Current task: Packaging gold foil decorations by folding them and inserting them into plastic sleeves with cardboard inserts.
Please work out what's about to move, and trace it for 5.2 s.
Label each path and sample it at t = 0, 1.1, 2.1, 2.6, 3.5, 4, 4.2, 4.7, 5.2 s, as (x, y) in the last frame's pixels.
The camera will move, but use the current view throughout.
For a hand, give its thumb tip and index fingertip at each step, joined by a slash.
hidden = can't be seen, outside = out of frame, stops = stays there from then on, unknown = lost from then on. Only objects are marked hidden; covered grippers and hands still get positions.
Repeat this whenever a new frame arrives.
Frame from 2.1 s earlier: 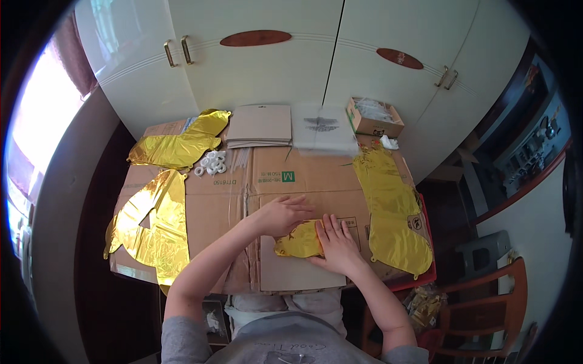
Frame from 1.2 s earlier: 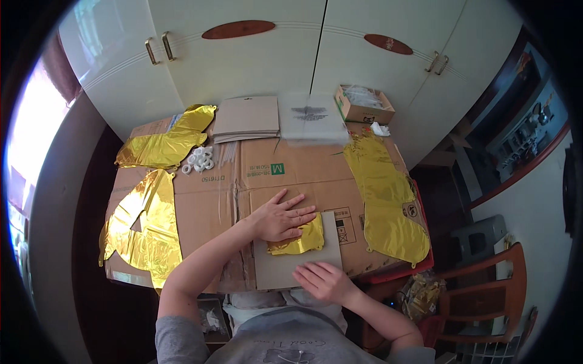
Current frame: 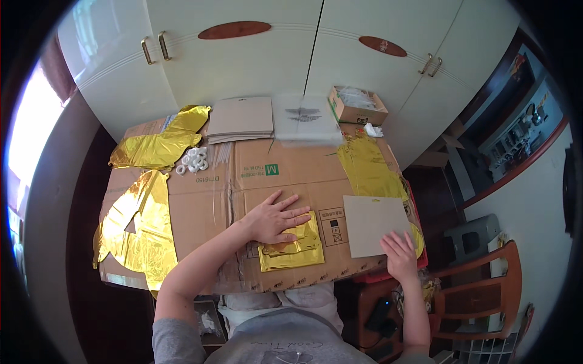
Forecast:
folded gold foil balloon bundle: (292, 238) (290, 241) (290, 242) (290, 244) (293, 270) (271, 235) (263, 232) (265, 234) (279, 236)
gray cardboard insert with hang hole: (378, 226) (375, 226) (375, 226) (375, 226) (375, 226) (374, 225) (371, 222) (296, 234) (289, 233)
left hand: (295, 237)/(309, 215) (297, 244)/(310, 214) (296, 239)/(311, 216) (294, 240)/(310, 225) (279, 293)/(290, 282) (252, 240)/(252, 241) (245, 241)/(245, 237) (251, 249)/(253, 238) (273, 250)/(278, 239)
right hand: (390, 252)/(383, 241) (292, 256)/(293, 252) (284, 265)/(284, 258) (286, 287)/(286, 260) (306, 292)/(302, 285) (375, 220)/(375, 185) (373, 214)/(373, 186) (315, 239)/(317, 225) (304, 244)/(303, 218)

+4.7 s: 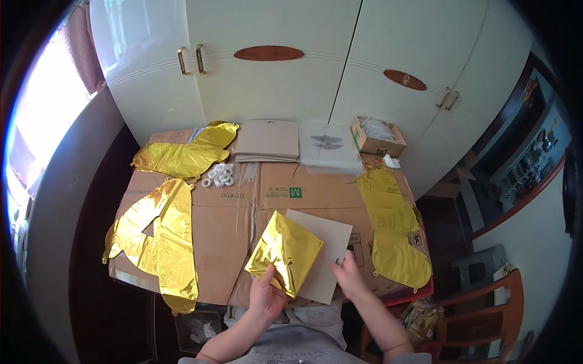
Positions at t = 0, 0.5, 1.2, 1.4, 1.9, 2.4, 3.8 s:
folded gold foil balloon bundle: (284, 253) (297, 256) (295, 257) (295, 256) (289, 260) (266, 300) (274, 301)
gray cardboard insert with hang hole: (312, 256) (307, 254) (305, 256) (303, 256) (297, 258) (270, 293) (277, 294)
left hand: (269, 266)/(272, 256) (290, 269)/(295, 259) (265, 277)/(262, 251) (273, 256)/(266, 238) (267, 258)/(267, 259) (245, 314)/(246, 312) (259, 320)/(262, 313)
right hand: (330, 262)/(333, 248) (321, 265)/(321, 241) (299, 263)/(296, 242) (299, 263)/(296, 242) (308, 253)/(306, 229) (328, 175)/(329, 159) (337, 166)/(339, 155)

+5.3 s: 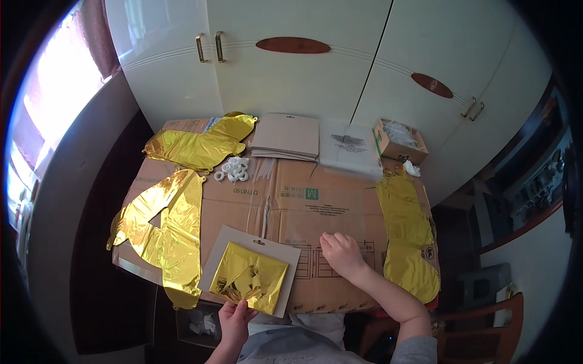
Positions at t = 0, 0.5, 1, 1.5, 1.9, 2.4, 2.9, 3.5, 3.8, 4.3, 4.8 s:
folded gold foil balloon bundle: (249, 278) (255, 276) (285, 287) (284, 284) (277, 289) (272, 295) (271, 279) (276, 277) (277, 289) (278, 283) (279, 276)
gray cardboard insert with hang hole: (251, 271) (256, 270) (285, 280) (284, 277) (277, 282) (273, 286) (274, 272) (277, 272) (277, 282) (277, 277) (279, 270)
clear plastic sleeve with printed warning: (328, 214) (332, 220) (332, 222) (334, 219) (314, 234) (302, 244) (278, 257) (275, 259) (269, 274) (269, 273) (274, 269)
left hand: (241, 300)/(245, 296) (247, 299)/(250, 295) (272, 307)/(278, 303) (269, 304)/(275, 301) (261, 308)/(267, 305) (265, 315)/(270, 312) (265, 303)/(269, 299) (276, 308)/(282, 308) (276, 322)/(283, 321) (275, 315)/(281, 317) (273, 316)/(284, 321)
right hand: (327, 245)/(325, 240) (317, 245)/(314, 242) (308, 245)/(310, 243) (310, 251)/(307, 246) (292, 264)/(290, 258) (283, 264)/(283, 263) (270, 279)/(271, 279) (270, 297)/(270, 294) (271, 311)/(272, 310) (273, 314)/(264, 304) (280, 310)/(268, 295)

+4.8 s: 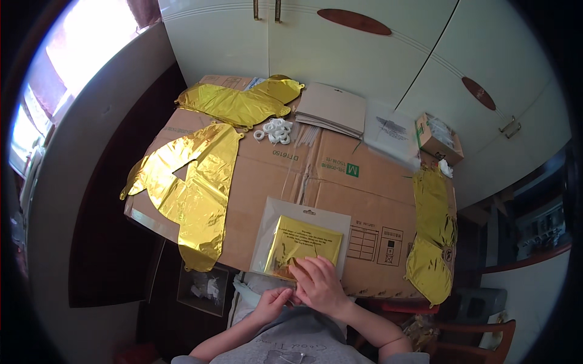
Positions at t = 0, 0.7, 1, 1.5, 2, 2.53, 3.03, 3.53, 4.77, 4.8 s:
left hand: (288, 290)/(298, 297) (272, 292)/(272, 277) (270, 290)/(272, 274) (262, 283)/(258, 267) (268, 283)/(263, 267) (274, 273)/(269, 274) (271, 289)/(269, 286) (258, 278)/(263, 263) (261, 281)/(267, 267) (261, 281)/(266, 267)
right hand: (300, 286)/(292, 267) (306, 284)/(301, 271) (310, 283)/(303, 271) (306, 283)/(299, 269) (301, 280)/(301, 262) (297, 280)/(297, 262) (301, 287)/(295, 274) (300, 291)/(295, 279) (294, 288)/(288, 273) (292, 288)/(287, 273)

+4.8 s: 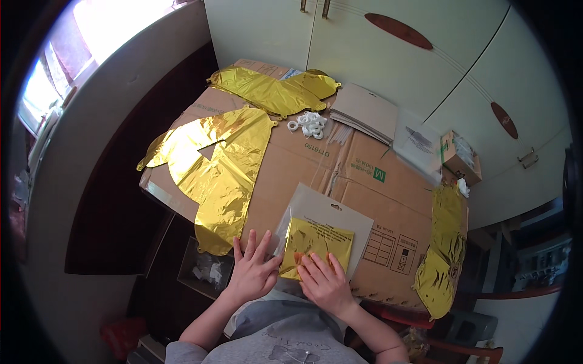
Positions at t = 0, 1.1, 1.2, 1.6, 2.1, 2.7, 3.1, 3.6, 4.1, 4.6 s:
left hand: (273, 272)/(281, 258) (279, 280)/(283, 268) (284, 284)/(292, 273) (285, 278)/(297, 269) (286, 280)/(297, 271) (285, 280)/(298, 269) (280, 277)/(297, 268) (281, 276)/(293, 269) (286, 286)/(289, 282) (282, 276)/(281, 275)
right hand: (305, 283)/(302, 268) (295, 264)/(289, 245) (296, 263)/(290, 246) (298, 261)/(290, 244) (298, 259)/(291, 229) (296, 254)/(292, 228) (294, 254)/(295, 225) (323, 230)/(327, 206) (323, 230)/(328, 206) unknown

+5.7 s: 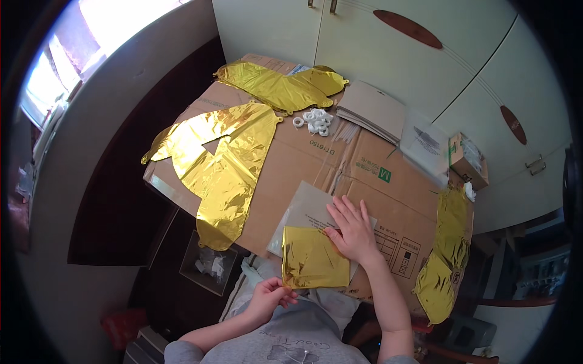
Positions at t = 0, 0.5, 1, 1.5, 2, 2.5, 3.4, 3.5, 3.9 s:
folded gold foil balloon bundle: (315, 258) (324, 257) (327, 256) (330, 255) stops
left hand: (288, 287)/(288, 288) (302, 289)/(304, 288) (292, 293)/(290, 278) (285, 290)/(300, 267) (283, 288)/(301, 267) (290, 290)/(306, 270) (290, 287)/(307, 266) (288, 287)/(306, 267) (290, 287)/(311, 269)
right hand: (326, 230)/(331, 206) (332, 207)/(325, 191) (320, 282)/(317, 258) (321, 283)/(320, 262) (319, 284)/(318, 264) stops

